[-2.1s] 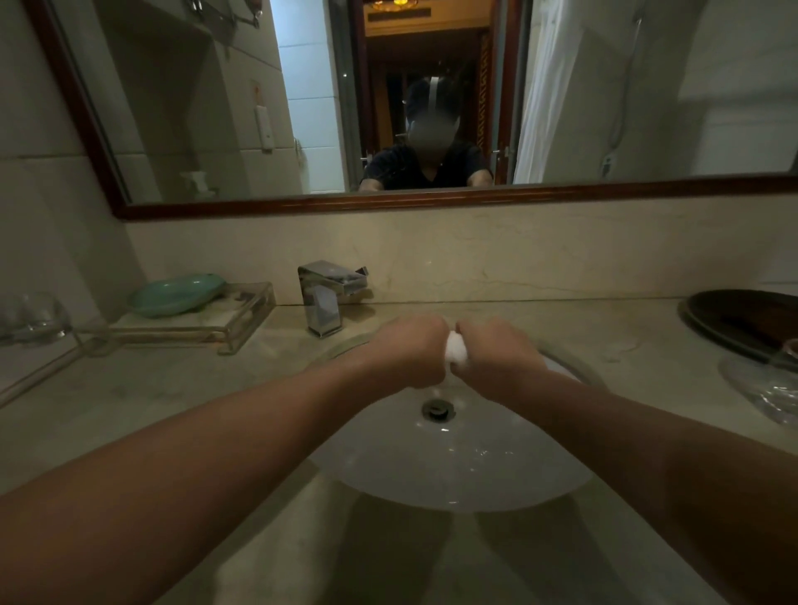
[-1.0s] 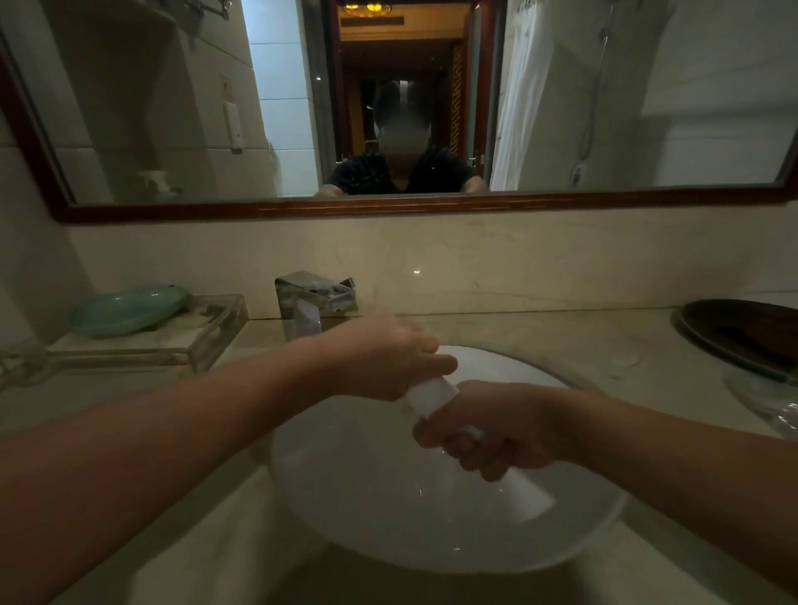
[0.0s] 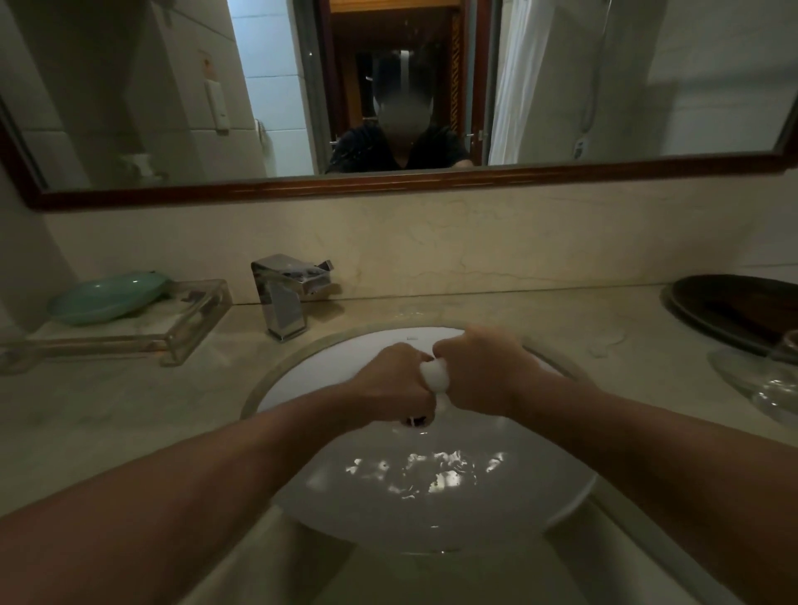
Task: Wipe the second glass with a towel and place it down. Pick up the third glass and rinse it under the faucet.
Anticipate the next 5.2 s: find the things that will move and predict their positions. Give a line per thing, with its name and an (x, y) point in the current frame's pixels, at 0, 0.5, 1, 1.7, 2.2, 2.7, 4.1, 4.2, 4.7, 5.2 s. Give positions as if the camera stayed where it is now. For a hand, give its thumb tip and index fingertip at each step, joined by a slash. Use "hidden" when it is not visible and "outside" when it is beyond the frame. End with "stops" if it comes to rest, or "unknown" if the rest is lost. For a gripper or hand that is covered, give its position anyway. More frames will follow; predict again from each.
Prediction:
small white towel: (434, 375) (443, 336) (408, 392) (424, 411) (441, 378) (553, 317) (613, 322) stops
clear drinking glass: (782, 377) (782, 377) (782, 377) (782, 377) (782, 377) (782, 377) (385, 362) (349, 365) (341, 342) (346, 344)
left hand: (425, 407)/(432, 394) (416, 323)/(440, 293) (404, 396)/(409, 385) (418, 410)/(410, 410) (433, 378)/(425, 374) (575, 333)/(551, 313) (422, 366)/(394, 347) (384, 363)/(353, 343) (362, 345)/(334, 315) (364, 349)/(339, 328)
right hand: (449, 371)/(443, 364) (424, 375)/(430, 368) (400, 429)/(408, 422) (422, 409)/(432, 366) (439, 390)/(442, 353) (590, 344)/(600, 302) (449, 311)/(431, 317) (424, 326)/(410, 331) (330, 273)/(322, 275) (329, 262)/(324, 279)

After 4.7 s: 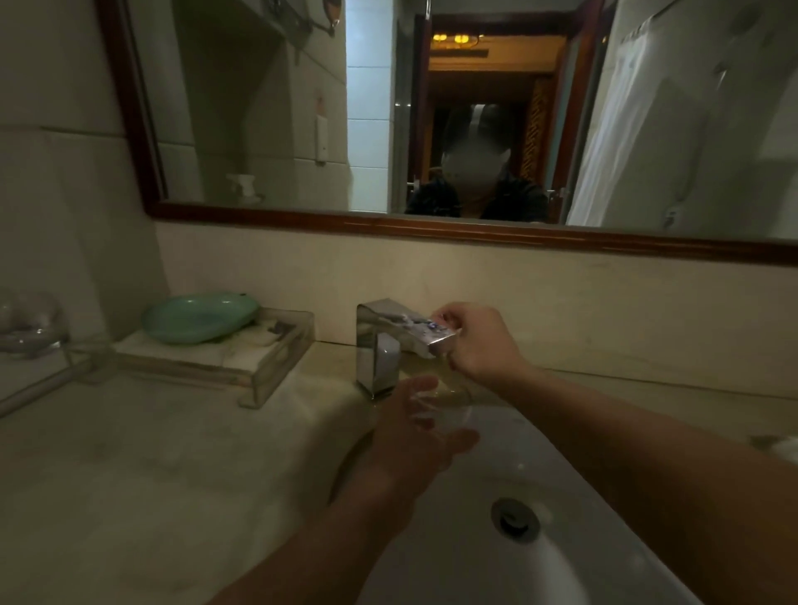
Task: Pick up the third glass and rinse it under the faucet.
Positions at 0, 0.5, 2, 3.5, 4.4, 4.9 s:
clear drinking glass: (441, 414) (444, 416) (447, 426) (450, 512) (487, 505) (481, 494)
left hand: (482, 432)/(444, 384) (480, 436)/(446, 400) (472, 460)/(442, 416) (474, 551)/(473, 489) (501, 556)/(511, 472) (503, 545)/(490, 499)
right hand: (439, 329)/(430, 330) (438, 316)/(430, 335) (441, 332)/(435, 349) (485, 522)/(453, 525) (493, 530)/(498, 551) (504, 538)/(501, 543)

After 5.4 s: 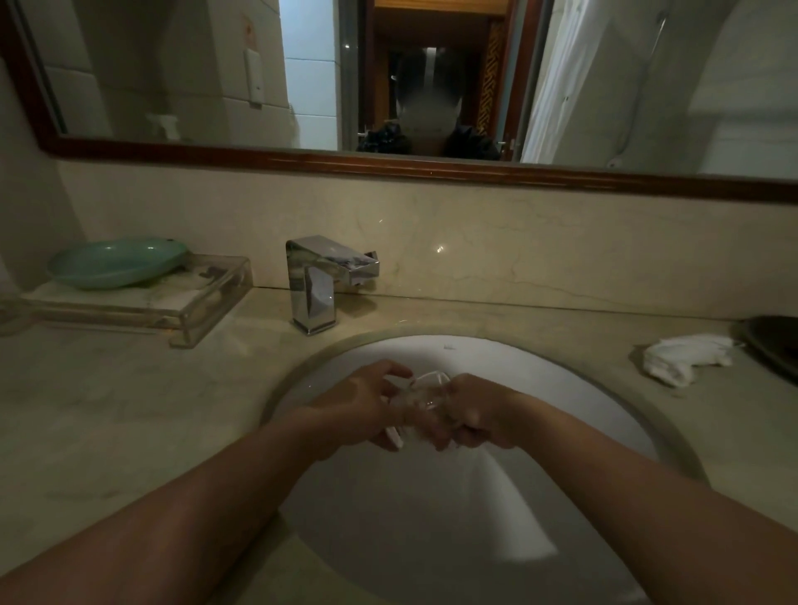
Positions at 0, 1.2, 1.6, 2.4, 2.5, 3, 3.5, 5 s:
clear drinking glass: (420, 405) (412, 389) (409, 390) (420, 385) (418, 384) (419, 385) (417, 389) (412, 386)
left hand: (433, 415)/(415, 377) (396, 358)/(408, 397) (389, 351)/(404, 411) (382, 347)/(396, 414) (378, 346)/(389, 411) (391, 354)/(402, 412) (391, 351)/(398, 415) (381, 366)/(390, 407)
right hand: (440, 432)/(432, 432) (415, 397)/(422, 406) (411, 413)/(418, 420) (417, 395)/(412, 407) (414, 399)/(412, 413) (415, 396)/(412, 408) (415, 397)/(414, 410) (401, 411)/(406, 407)

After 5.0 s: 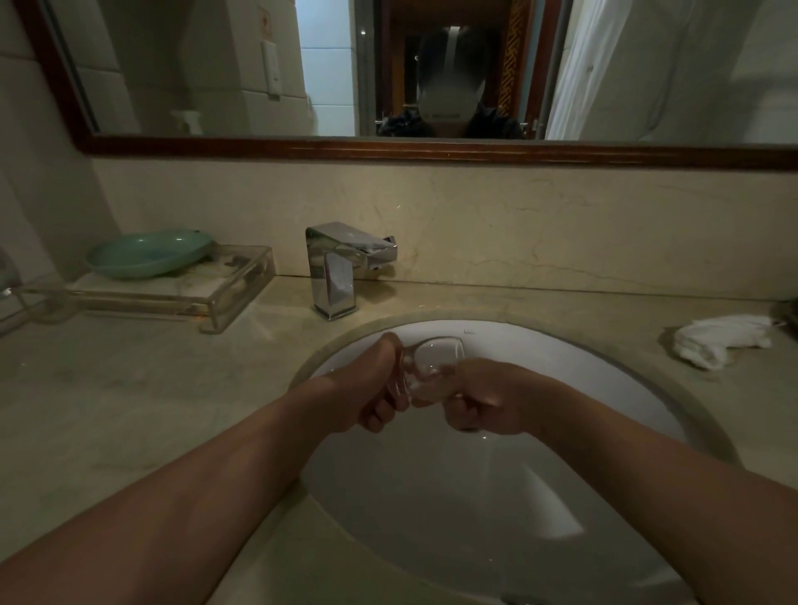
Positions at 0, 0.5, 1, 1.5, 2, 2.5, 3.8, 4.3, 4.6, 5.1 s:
left hand: (400, 349)/(409, 389) (401, 335)/(412, 403) (405, 349)/(417, 385) (404, 343)/(408, 393) (405, 330)/(410, 391) (408, 358)/(418, 385) (402, 337)/(409, 406) (406, 346)/(419, 386) (404, 357)/(410, 375) (398, 333)/(406, 387)
right hand: (421, 394)/(425, 389) (423, 395)/(429, 399) (423, 401)/(426, 394) (426, 398)/(424, 390) (422, 389)/(422, 392) (428, 405)/(426, 397) (424, 379)/(430, 399) (423, 388)/(428, 402) (420, 406)/(421, 395) (423, 410)/(425, 408)

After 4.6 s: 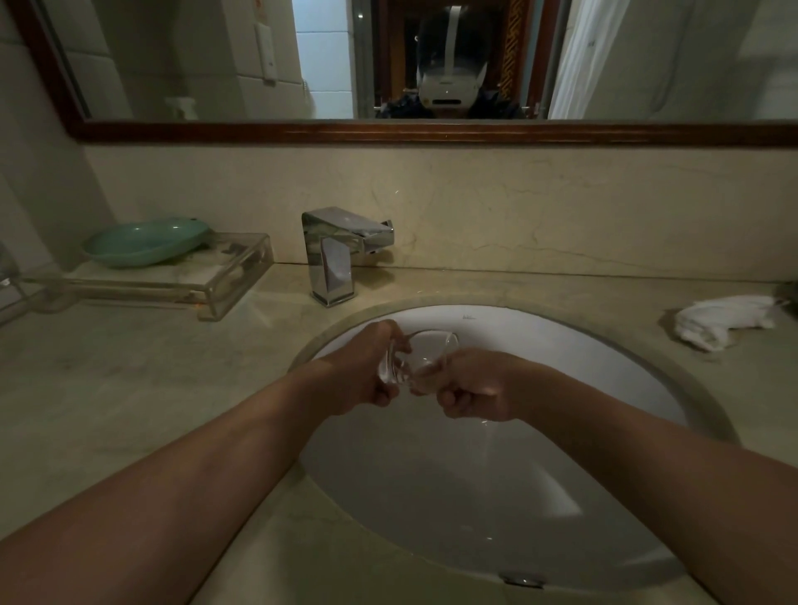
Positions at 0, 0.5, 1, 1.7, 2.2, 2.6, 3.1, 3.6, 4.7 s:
clear drinking glass: (419, 361) (423, 365) (428, 352) (435, 350) (427, 359) stops
left hand: (403, 342)/(409, 359) (396, 318)/(405, 371) (416, 327)/(422, 346) (410, 322)/(418, 370) (401, 322)/(402, 391) (408, 324)/(417, 348) (401, 323)/(410, 368) (397, 325)/(410, 379) (397, 321)/(407, 376)
right hand: (419, 391)/(420, 379) (422, 394)/(424, 392) (419, 370)/(423, 373) (427, 363)/(433, 379) (419, 362)/(432, 386) (418, 379)/(425, 377) (422, 371)/(426, 378) (413, 365)/(429, 386) (416, 355)/(427, 381)

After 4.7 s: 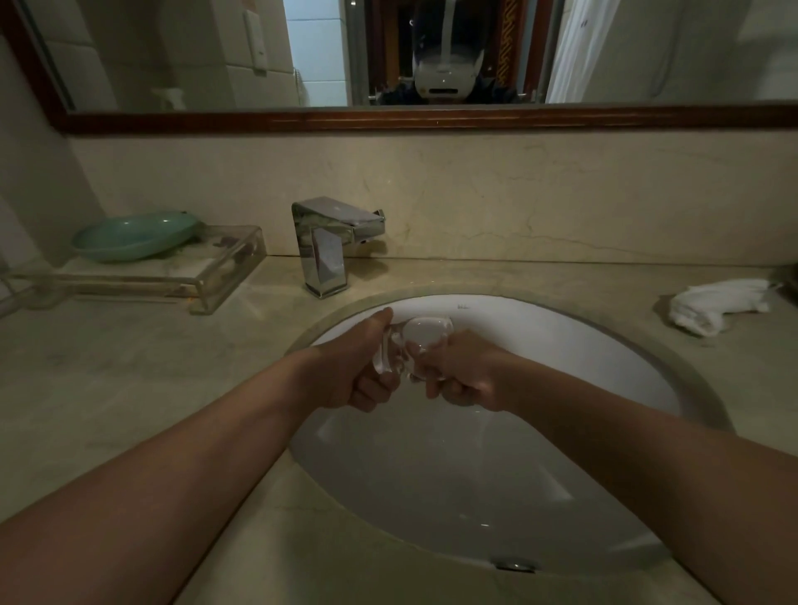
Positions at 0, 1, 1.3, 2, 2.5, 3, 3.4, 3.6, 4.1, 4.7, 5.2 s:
clear drinking glass: (415, 348) (420, 329) (422, 331) (381, 310) (366, 293) (370, 300) (372, 301) (377, 306) (414, 370) (420, 384) (420, 371)
left hand: (390, 311)/(400, 366) (444, 326)/(422, 301) (438, 359)/(413, 303) (408, 351)/(398, 317) (408, 328)/(377, 301) (401, 341)/(381, 306) (400, 344)/(386, 311) (401, 352)/(389, 316) (405, 424)/(419, 388) (401, 433)/(413, 397) (418, 418)/(425, 376)
right hand: (409, 346)/(421, 371) (443, 311)/(407, 334) (432, 299)/(424, 329) (431, 263)/(421, 242) (380, 220)/(373, 218) (389, 220)/(382, 221) (386, 218)/(375, 223) (387, 225)/(366, 236) (454, 401)/(400, 398) (452, 413)/(403, 402) (393, 329)/(397, 332)

